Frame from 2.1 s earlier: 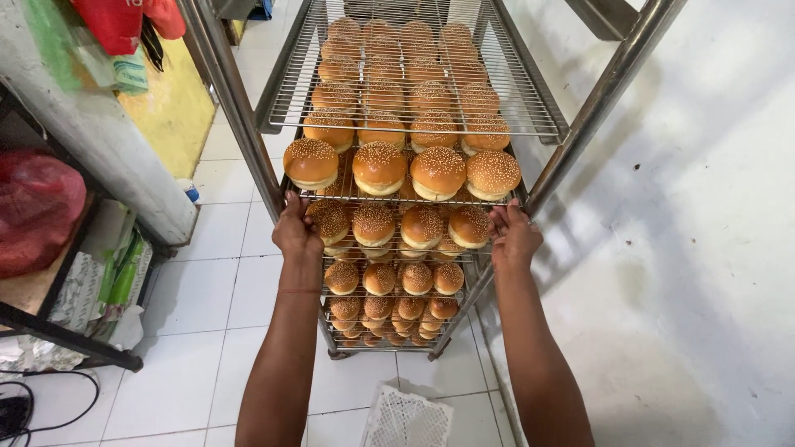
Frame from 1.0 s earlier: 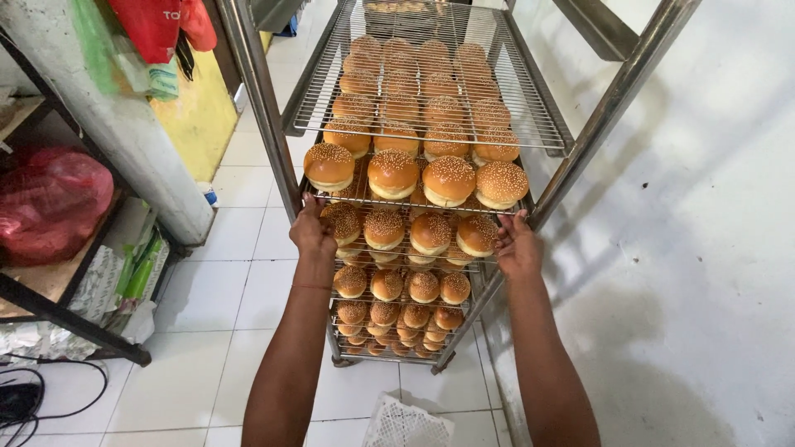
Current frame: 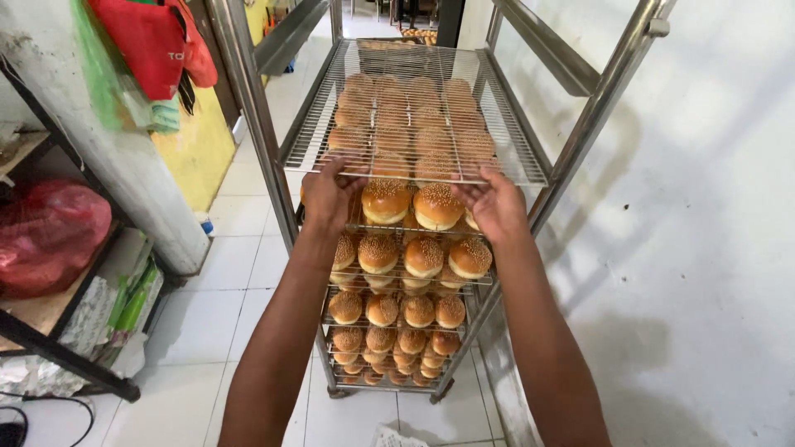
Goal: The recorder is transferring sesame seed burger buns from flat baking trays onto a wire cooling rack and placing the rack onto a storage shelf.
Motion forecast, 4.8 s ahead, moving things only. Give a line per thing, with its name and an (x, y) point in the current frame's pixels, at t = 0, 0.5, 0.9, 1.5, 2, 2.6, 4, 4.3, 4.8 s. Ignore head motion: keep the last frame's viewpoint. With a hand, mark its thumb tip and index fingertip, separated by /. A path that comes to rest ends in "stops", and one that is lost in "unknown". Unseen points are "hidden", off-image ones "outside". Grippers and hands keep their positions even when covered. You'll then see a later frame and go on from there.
empty wire cooling rack: (414, 106) (366, 125) (346, 233) (297, 291) (277, 404) outside outside outside outside
left hand: (337, 158)/(348, 154) (293, 211)/(304, 190) (145, 312)/(265, 274) (192, 257)/(230, 235) (172, 334)/(208, 294) (116, 377)/(163, 325) (377, 433)/(389, 378) (394, 445)/(404, 386) (401, 397)/(409, 386)
right hand: (483, 165)/(475, 165) (601, 187)/(534, 186) (569, 232)/(543, 215) (567, 282)/(539, 258) (604, 343)/(562, 307) (574, 419)/(538, 363) outside outside outside

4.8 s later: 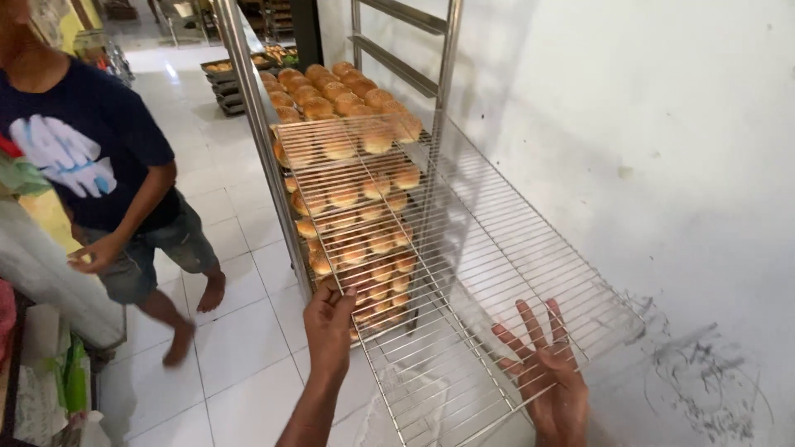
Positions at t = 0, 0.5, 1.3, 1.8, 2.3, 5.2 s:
empty wire cooling rack: (447, 273) (442, 288) (514, 362) (558, 410) (560, 436) outside
left hand: (352, 292)/(356, 284) (329, 274)/(329, 264) (324, 262)/(332, 271) (369, 295)/(375, 303) (398, 310)/(397, 318) (456, 373)/(456, 350)
right hand: (539, 351)/(547, 305) (566, 376)/(567, 330) outside outside outside unknown

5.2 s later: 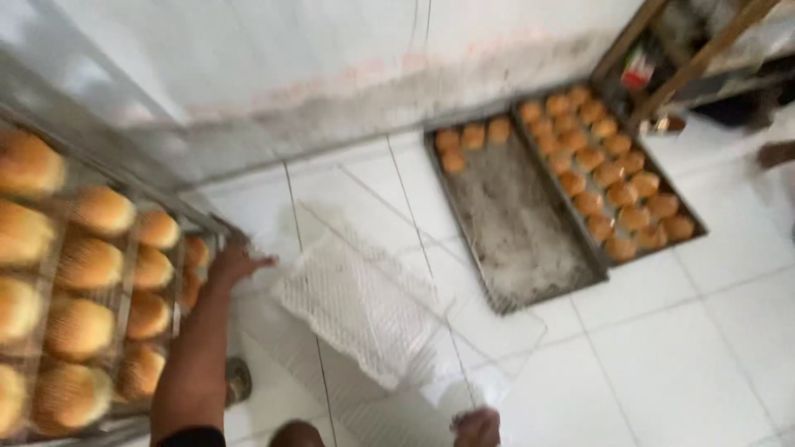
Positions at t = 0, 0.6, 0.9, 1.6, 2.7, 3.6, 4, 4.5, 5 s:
empty wire cooling rack: (379, 317) (395, 320) (393, 325) (379, 325) (378, 320) (378, 285) (374, 266) (376, 263) (374, 257)
white plastic basket: (360, 308) (360, 308) (360, 308) (360, 308) (360, 308) (380, 295) (372, 270) (367, 262) (367, 262)
left hand: (278, 262)/(246, 245) (297, 276)/(273, 282) (298, 293)/(284, 300) (296, 306)/(257, 278) (329, 340)/(316, 287) (339, 325)/(311, 280) (345, 310)/(306, 277) (348, 307)/(308, 272) (348, 304)/(307, 272)

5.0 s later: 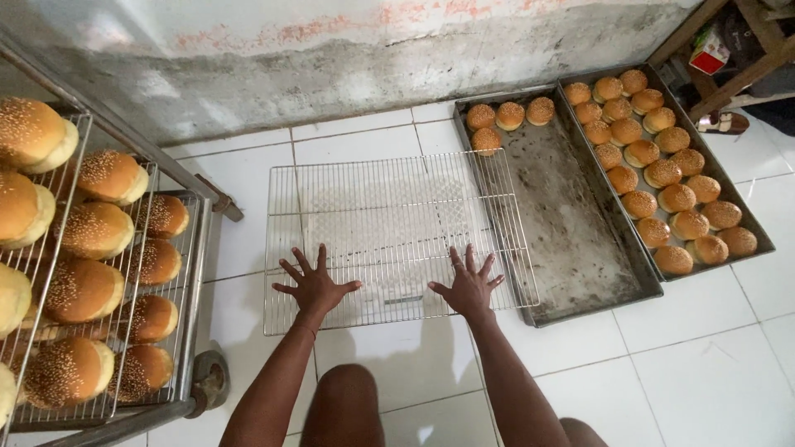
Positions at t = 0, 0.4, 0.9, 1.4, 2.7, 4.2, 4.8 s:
empty wire cooling rack: (397, 238) (395, 238) (394, 235) (389, 229) (388, 234) (364, 235) (363, 206)
left hand: (362, 287)/(320, 247) (362, 288)/(318, 246) (362, 295)/(317, 246) (361, 307)/(314, 251) (348, 311)/(305, 251) (320, 305)/(321, 277) (318, 283)/(322, 254)
right hand: (427, 287)/(452, 248) (426, 295)/(452, 245) (426, 299)/(452, 245) (423, 299)/(451, 249) (417, 310)/(446, 273) (439, 296)/(415, 264) (435, 264)/(412, 240)

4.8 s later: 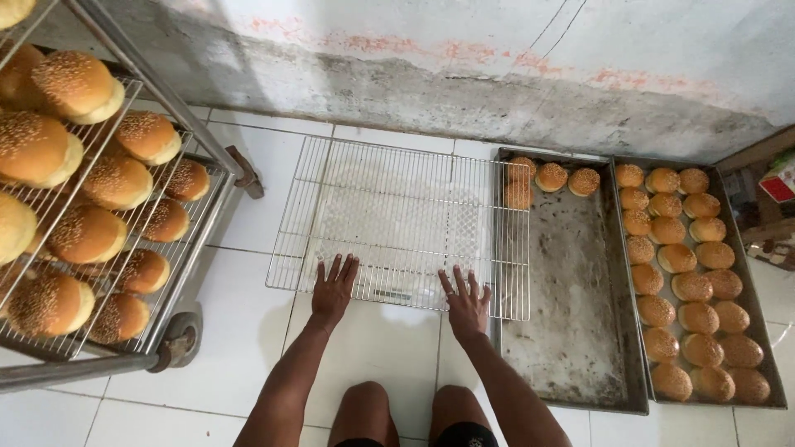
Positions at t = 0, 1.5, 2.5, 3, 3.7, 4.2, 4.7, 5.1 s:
empty wire cooling rack: (405, 226) (393, 228) (393, 232) (381, 246) (390, 207) (383, 204) stops
white plastic basket: (397, 236) (397, 236) (385, 234) (371, 249) (384, 226) (382, 214) (385, 207) (385, 203)
left hand: (342, 282)/(355, 258) (332, 297)/(305, 260) (335, 282)/(300, 270) (338, 282)/(317, 283) (344, 279)/(300, 260) (343, 281)/(302, 267) (344, 305)/(316, 271) (337, 306)/(313, 272)
right hand: (456, 299)/(440, 270) (456, 332)/(488, 296) (492, 328)/(493, 333) (483, 343)/(485, 350) (498, 297)/(496, 296) (499, 283)/(497, 284) stops

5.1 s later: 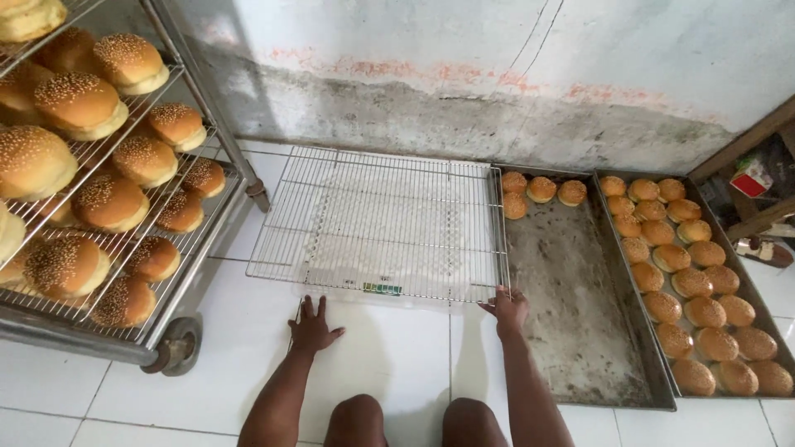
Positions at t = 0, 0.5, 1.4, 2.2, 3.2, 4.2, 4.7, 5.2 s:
metal baking tray with four buns: (575, 281) (575, 281) (575, 281) (560, 284) (563, 367) (562, 411) stops
left hand: (344, 327)/(319, 294) (330, 266)/(305, 241) (437, 326)/(426, 296) (514, 409)/(515, 386) (505, 403)/(506, 377) (498, 383)/(496, 380) (498, 392)/(491, 383) (472, 369)/(461, 357)
right hand: (498, 286)/(496, 289) (471, 271)/(495, 250) (550, 352)/(557, 347) (547, 389)/(599, 396) outside outside outside outside

